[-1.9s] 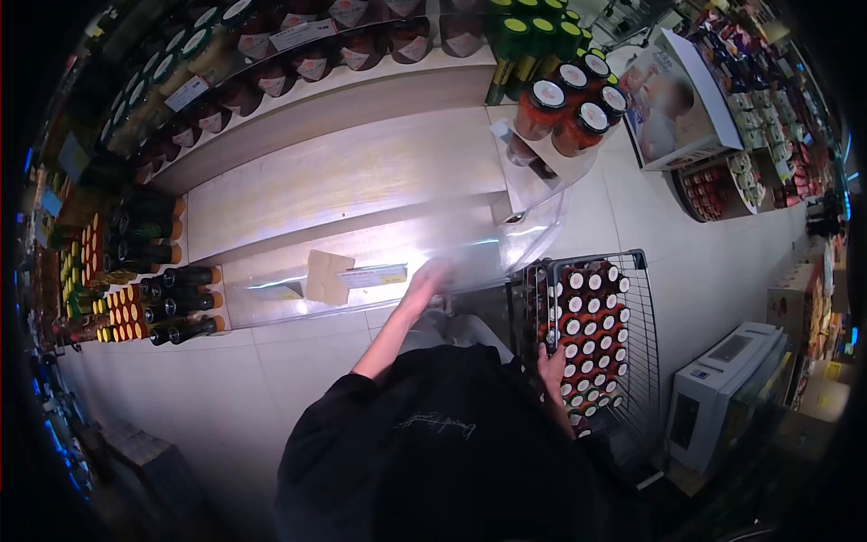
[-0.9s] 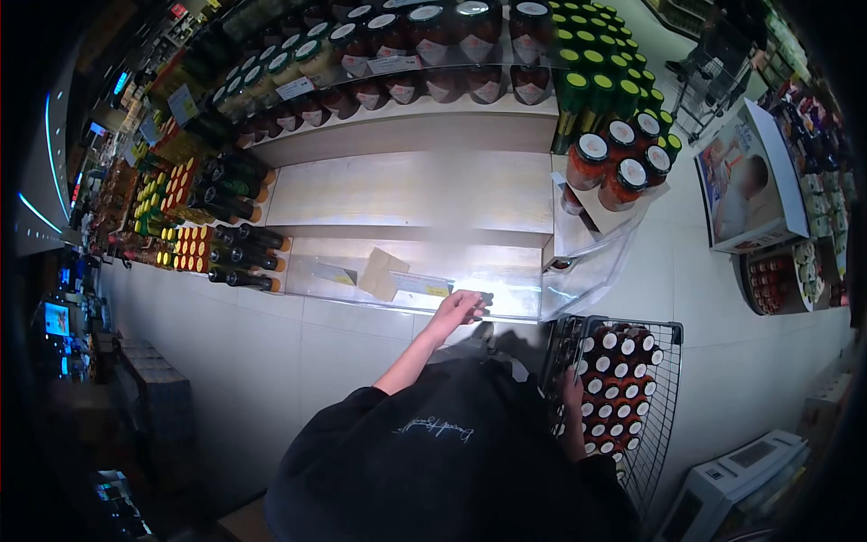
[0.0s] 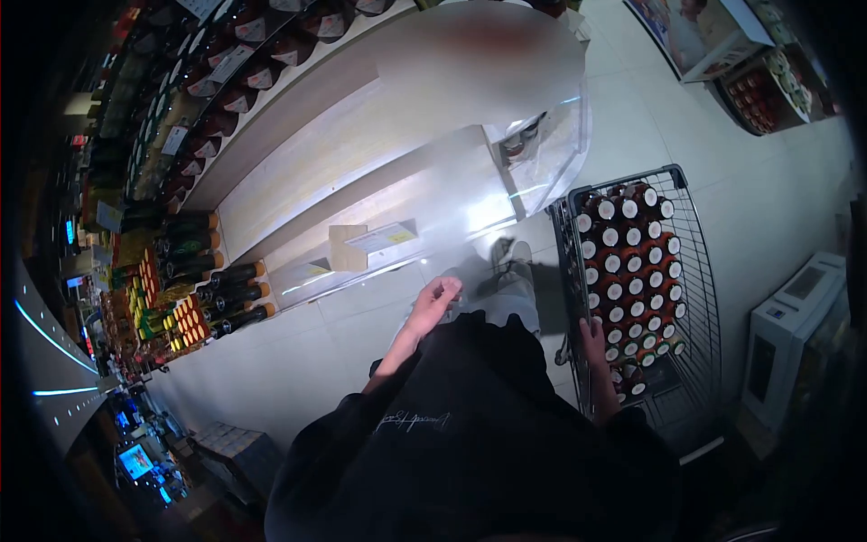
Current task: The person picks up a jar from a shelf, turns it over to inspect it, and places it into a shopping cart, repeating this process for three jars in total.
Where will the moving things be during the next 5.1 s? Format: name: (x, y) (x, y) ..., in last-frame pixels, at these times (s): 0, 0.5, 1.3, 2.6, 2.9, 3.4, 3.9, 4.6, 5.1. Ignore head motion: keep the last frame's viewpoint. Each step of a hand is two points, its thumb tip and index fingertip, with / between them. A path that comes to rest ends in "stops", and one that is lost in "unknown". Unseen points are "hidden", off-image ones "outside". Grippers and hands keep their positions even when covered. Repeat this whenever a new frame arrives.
wire shopping cart: (634, 298) (630, 292) (598, 315) (539, 353) (538, 346) (537, 327) (542, 324) (569, 304) (571, 300)
left hand: (456, 283)/(459, 283) (371, 282)/(377, 277) (365, 285)/(368, 275) (353, 273)/(363, 261) (340, 255)/(351, 246) (337, 244)/(347, 233) (329, 248)/(333, 236) (275, 218)/(279, 210) (147, 187)/(147, 182)
right hand: (585, 320)/(583, 319) (577, 320)/(572, 326) (532, 329)/(536, 330) (457, 346)/(475, 342) (453, 336)/(469, 338) (450, 328)/(457, 336) (448, 320)/(453, 331) (464, 318)/(472, 320) unknown

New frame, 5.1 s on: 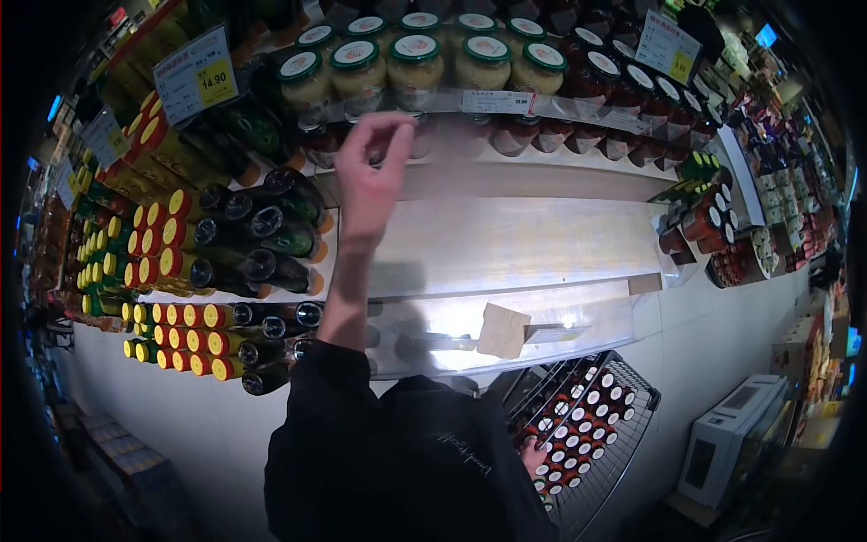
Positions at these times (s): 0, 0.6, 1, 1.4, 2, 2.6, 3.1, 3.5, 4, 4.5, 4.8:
wire shopping cart: (582, 437) (583, 433) (579, 437) (570, 447) (553, 459) stops
green-lidded jar of pale paste: (306, 83) (305, 80) (272, 52) (368, 142) (553, 371) (598, 406) (606, 470) (590, 514) (569, 534) (545, 523) (546, 518)
left hand: (405, 133)/(407, 124) (319, 71)/(293, 56) (293, 40)/(254, 35) (327, 92)/(358, 74) (582, 347)/(588, 343) (622, 370)/(622, 385) (640, 465)/(644, 451) (620, 499)/(616, 499) (596, 526)/(588, 523) (560, 527)/(565, 518) (557, 517)/(553, 505)

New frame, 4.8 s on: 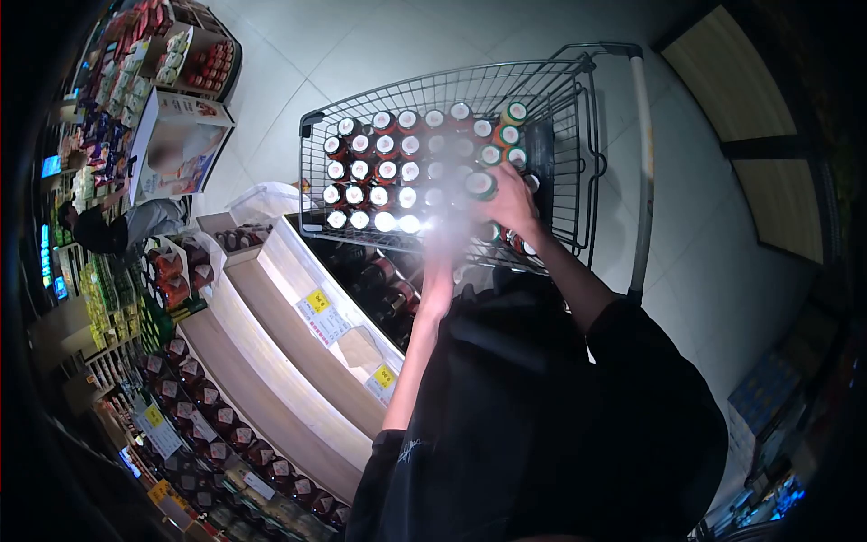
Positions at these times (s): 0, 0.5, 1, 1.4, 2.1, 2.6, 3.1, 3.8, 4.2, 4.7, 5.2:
green-lidded jar of pale paste: (486, 190) (528, 153) (527, 160) (520, 160) stops
green-lidded jar of pale paste: (295, 525) (295, 525) (295, 525) (295, 525) (295, 525) (295, 525) (298, 530) (283, 535) (250, 466) (236, 392) (240, 369)
left hand: (443, 243)/(447, 228) (430, 275)/(440, 270) (448, 271)/(449, 267) (444, 266)/(445, 261) (328, 351)/(331, 338) (285, 476)/(282, 465) (287, 539)/outside outside (230, 494)/(223, 484) (201, 429)/(202, 406) (194, 412)/(202, 377)
right hand: (473, 201)/(487, 175) (525, 158)/(523, 144) (525, 162)/(523, 146) (499, 203)/(503, 181) (426, 277)/(421, 254) (410, 275)/(397, 246) (423, 259)/(416, 228) (385, 271)/(376, 253) (293, 363)/(284, 347) (230, 424)/(244, 430) (231, 400)/(244, 412)

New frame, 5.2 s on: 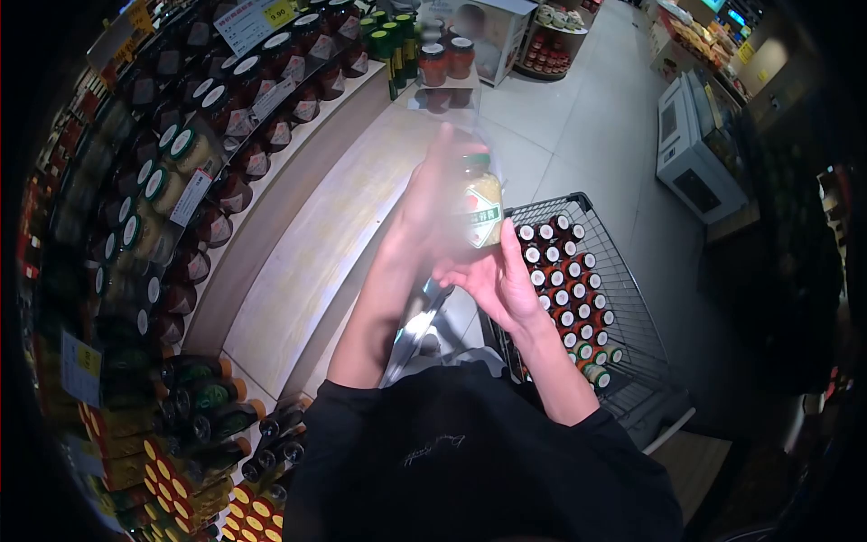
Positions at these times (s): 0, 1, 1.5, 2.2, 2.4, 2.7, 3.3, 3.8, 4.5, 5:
green-lidded jar of pale paste: (475, 203) (660, 229) (679, 240) (715, 244) (716, 244) (713, 245) (695, 284) (649, 349) (621, 363) (617, 362)
left hand: (442, 127)/(484, 153) (682, 159)/(676, 188) (697, 179)/(690, 200) (713, 178)/(732, 214) (713, 179)/(730, 213) (708, 182)/(726, 215) (711, 260)/(702, 245) (651, 348)/(651, 332) (621, 334)/(613, 343) (583, 318)/(578, 337)
right hand: (509, 219)/(448, 220) (677, 255)/(641, 230) (660, 261)/(679, 249) (670, 265)/(733, 266) (670, 266)/(735, 266) (667, 267)/(731, 267) (682, 299)/(690, 281) (632, 344)/(656, 339) (610, 365)/(627, 362) (610, 364)/(624, 361)

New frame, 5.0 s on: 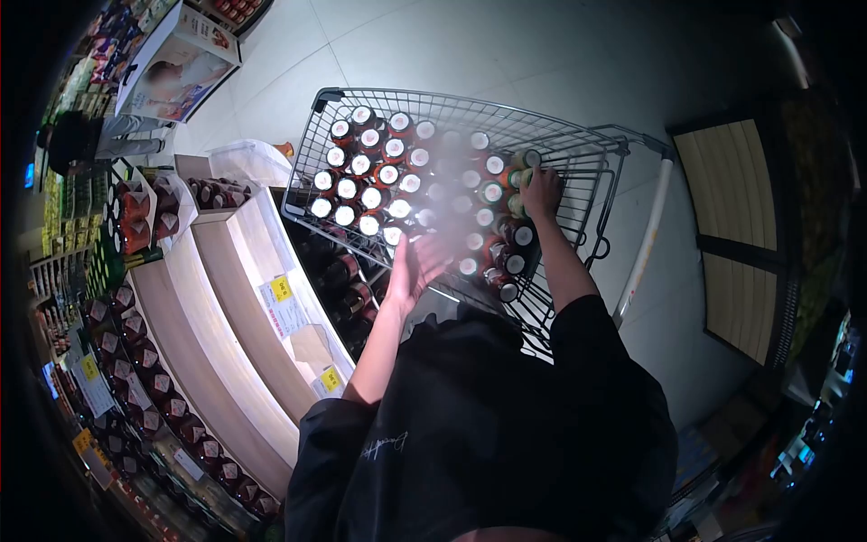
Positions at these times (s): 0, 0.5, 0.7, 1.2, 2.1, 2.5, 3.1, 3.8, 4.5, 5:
green-lidded jar of pale paste: hidden hidden hidden (230, 522) (230, 522) (229, 522) outside (240, 389) (277, 333) (298, 317)
left hand: (402, 233)/(433, 236) (354, 266)/(386, 258) (340, 268)/(371, 254) (243, 339)/(257, 306) (211, 535)/(203, 527) (219, 523)/(220, 531) outside (201, 397)/(200, 386) (220, 338)/(236, 311) (216, 324)/(257, 286)
right hand: (525, 185)/(537, 168) (528, 164)/(545, 152) (507, 156)/(518, 144) (402, 198)/(404, 189) (289, 323)/(280, 311) (319, 317)/(312, 305) (319, 327)/(315, 316) (234, 397)/(239, 397) (272, 336)/(264, 353) (305, 317)/(274, 330)

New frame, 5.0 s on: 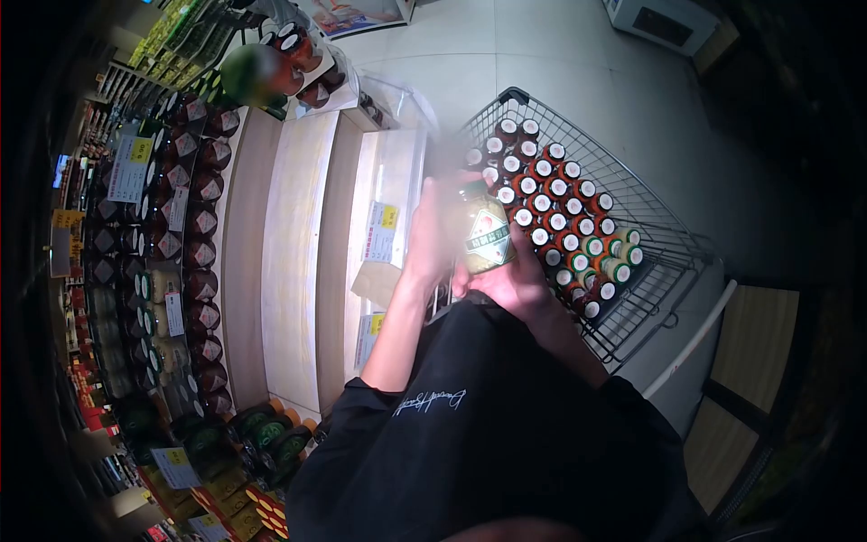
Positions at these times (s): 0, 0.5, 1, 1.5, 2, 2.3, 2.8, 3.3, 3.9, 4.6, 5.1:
green-lidded jar of pale paste: (484, 229) (511, 237) (519, 263) (512, 263) (512, 265) (511, 260) (499, 258) (502, 258) (533, 284) (644, 238) (642, 241)
left hand: (425, 178)/(475, 180) (475, 185)/(510, 185) (485, 212)/(519, 222) (482, 211)/(515, 220) (491, 208)/(519, 213) (500, 211)/(520, 213) (473, 202)/(523, 207) (475, 202)/(530, 208) (535, 238)/(542, 239) (572, 254)/(568, 260) (525, 240)/(529, 250)
right hand: (523, 226)/(461, 225) (553, 235)/(490, 228) (549, 253)/(497, 270) (543, 255)/(493, 266) (516, 277)/(500, 268) (506, 297)/(536, 249) (510, 301)/(543, 246) (513, 303)/(549, 243) (533, 278)/(552, 254) (638, 232)/(656, 233) (643, 237)/(655, 240)

